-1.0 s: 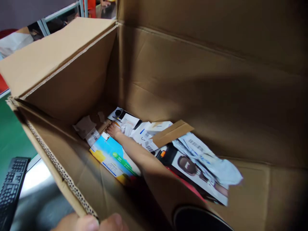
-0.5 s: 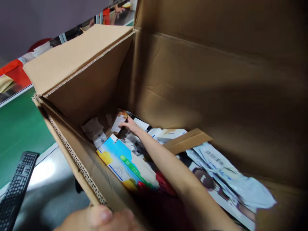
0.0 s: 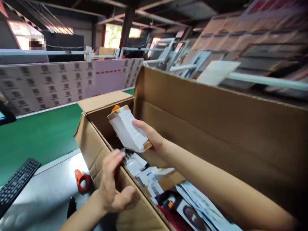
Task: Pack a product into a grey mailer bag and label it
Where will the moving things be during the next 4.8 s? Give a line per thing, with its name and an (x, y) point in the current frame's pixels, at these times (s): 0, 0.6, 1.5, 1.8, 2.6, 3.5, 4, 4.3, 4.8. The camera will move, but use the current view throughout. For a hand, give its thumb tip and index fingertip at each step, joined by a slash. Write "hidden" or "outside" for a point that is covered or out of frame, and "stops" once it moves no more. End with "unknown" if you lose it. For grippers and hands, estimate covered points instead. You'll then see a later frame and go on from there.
small cardboard box with white label: (97, 171) outside outside outside outside outside outside outside outside
left hand: (135, 194)/(123, 159) outside outside outside outside outside outside outside outside

